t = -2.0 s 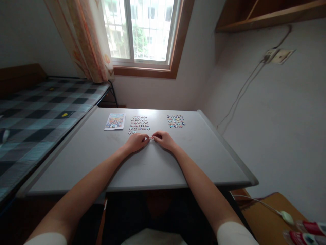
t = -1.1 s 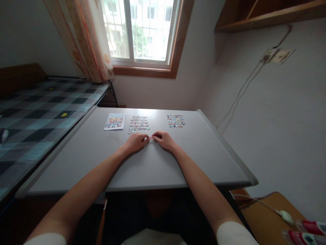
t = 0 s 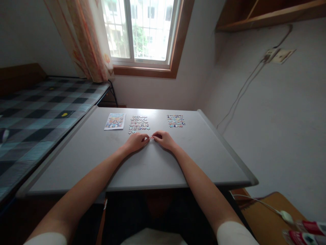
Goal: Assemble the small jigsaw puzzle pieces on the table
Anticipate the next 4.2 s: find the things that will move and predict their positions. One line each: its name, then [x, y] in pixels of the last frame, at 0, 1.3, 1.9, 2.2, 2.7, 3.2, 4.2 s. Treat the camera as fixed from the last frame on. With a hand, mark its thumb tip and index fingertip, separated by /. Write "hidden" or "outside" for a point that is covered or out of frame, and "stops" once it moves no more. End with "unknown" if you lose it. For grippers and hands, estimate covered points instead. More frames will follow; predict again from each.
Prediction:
reddish jigsaw piece: [151, 138] [151, 138] [151, 138] [151, 138] [151, 137] [151, 137] [186, 127]
right hand: [153, 137]/[152, 138] [153, 137]/[152, 138] [153, 137]/[152, 138] [153, 137]/[152, 138] [153, 137]/[153, 137] [154, 137]/[153, 138] [187, 128]/[187, 128]

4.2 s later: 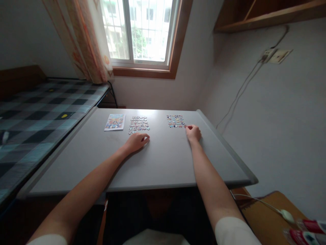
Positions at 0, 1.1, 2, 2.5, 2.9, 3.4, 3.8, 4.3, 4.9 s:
right hand: [187, 128]/[187, 128] [185, 130]/[183, 128] [187, 128]/[184, 124] [166, 135]/[163, 138] stops

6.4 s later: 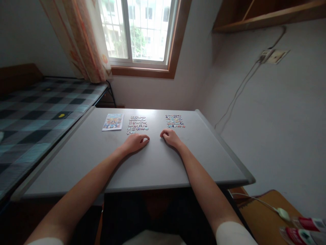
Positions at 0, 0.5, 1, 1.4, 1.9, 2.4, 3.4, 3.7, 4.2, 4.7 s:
turquoise jigsaw piece: [147, 129] [147, 129] [147, 129] [147, 129] [147, 129] [147, 128] [155, 129] [151, 132] [149, 134] [149, 134]
left hand: [148, 141]/[149, 140] [148, 141]/[149, 140] [148, 141]/[149, 140] [148, 141]/[149, 140] [148, 141]/[149, 140] [148, 142]/[149, 140] [147, 132]/[148, 133] [147, 133]/[147, 133] [148, 134]/[148, 135] [148, 136]/[148, 137]
right hand: [165, 135]/[160, 137] [165, 135]/[160, 138] [164, 135]/[160, 138] [164, 135]/[160, 138] [150, 130]/[150, 128] [146, 130]/[147, 129] [155, 128]/[155, 127] [152, 132]/[152, 131] [149, 133]/[150, 133] [149, 133]/[150, 132]

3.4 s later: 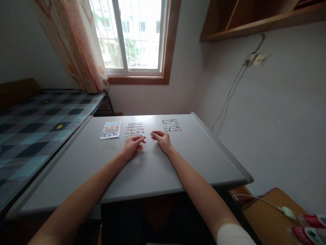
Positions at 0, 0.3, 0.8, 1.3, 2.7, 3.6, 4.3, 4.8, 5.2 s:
turquoise jigsaw piece: [151, 134] [148, 137] [146, 139] [146, 139] [142, 135] [142, 135] [142, 135] [144, 137] [144, 137]
right hand: [152, 133]/[152, 132] [149, 137]/[149, 136] [147, 139]/[147, 138] [147, 139]/[147, 138] [151, 138]/[147, 138] [151, 137]/[147, 137] [151, 137]/[148, 137] [149, 137]/[147, 136] [147, 139]/[145, 136]

